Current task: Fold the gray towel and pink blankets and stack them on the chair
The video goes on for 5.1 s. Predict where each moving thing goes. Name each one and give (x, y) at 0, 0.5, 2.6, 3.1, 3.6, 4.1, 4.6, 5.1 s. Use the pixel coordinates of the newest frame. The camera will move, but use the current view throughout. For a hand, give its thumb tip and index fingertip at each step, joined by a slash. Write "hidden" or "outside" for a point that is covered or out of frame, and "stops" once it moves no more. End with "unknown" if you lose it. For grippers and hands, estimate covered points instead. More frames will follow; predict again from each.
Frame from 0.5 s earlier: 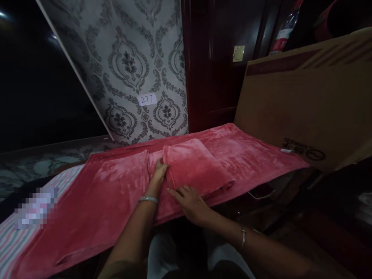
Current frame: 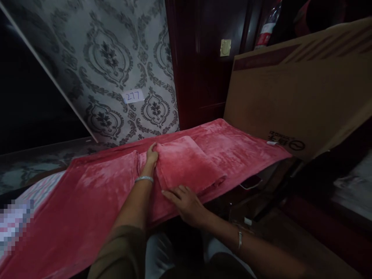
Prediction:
pink fleece blanket: (152, 180) (152, 180) (160, 178) (157, 172) (159, 180) (158, 185) (151, 187) (150, 187)
right hand: (176, 202)/(161, 192) (208, 188)/(207, 179) (220, 185)/(216, 166) (222, 188)/(214, 177) (225, 189)/(215, 175) (224, 188)/(215, 174) (224, 187)/(215, 173) (215, 178)/(208, 166)

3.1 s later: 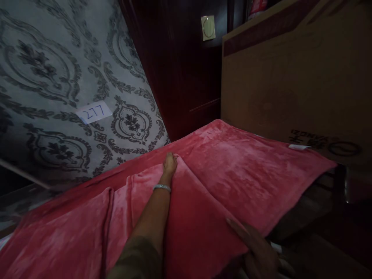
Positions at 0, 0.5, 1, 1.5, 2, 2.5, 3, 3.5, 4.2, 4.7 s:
pink fleece blanket: (139, 225) (141, 245) (141, 252) (127, 263) outside outside (113, 278) (113, 278) (142, 235) (166, 237)
right hand: (243, 242)/(226, 223) (248, 246)/(228, 222) (248, 246)/(227, 221) (247, 246)/(227, 220) (234, 264)/(215, 231) outside outside outside (204, 201)/(185, 197) (216, 232)/(203, 194)

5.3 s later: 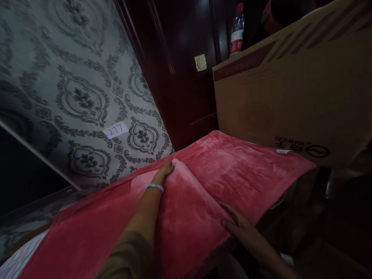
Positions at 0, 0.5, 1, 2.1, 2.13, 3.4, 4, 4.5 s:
pink fleece blanket: (180, 213) (185, 212) (180, 212) (129, 223) (137, 225) (158, 229) (157, 230) (162, 224)
left hand: (177, 164)/(175, 164) (180, 166)/(179, 165) (178, 161)/(176, 161) outside/(45, 267) outside/(61, 276) unknown
right hand: (220, 219)/(211, 203) (223, 226)/(219, 209) (220, 226)/(219, 204) (203, 199)/(189, 192) (207, 210)/(194, 205) (170, 233)/(168, 210) (180, 212)/(182, 193) (184, 208)/(187, 190)

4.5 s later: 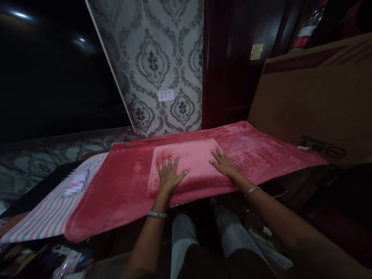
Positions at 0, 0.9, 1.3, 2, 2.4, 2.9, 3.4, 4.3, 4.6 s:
right hand: (209, 160)/(212, 152) (200, 156)/(191, 152) (189, 155)/(183, 149) (190, 151)/(187, 143) (185, 182)/(175, 172) (185, 179)/(176, 170) (194, 150)/(191, 144) (201, 173)/(197, 163) (214, 168)/(212, 159)

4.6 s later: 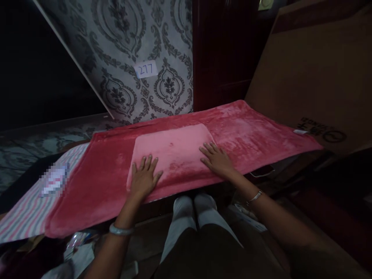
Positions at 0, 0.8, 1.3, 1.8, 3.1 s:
left hand: (159, 171)/(156, 159) (140, 165)/(139, 166) (134, 175)/(131, 172) (179, 171)/(173, 157) (159, 153)/(158, 143)
right hand: (200, 158)/(199, 148) (212, 150)/(210, 145) (217, 157)/(217, 148) (175, 157)/(167, 150) (166, 176)/(159, 165)

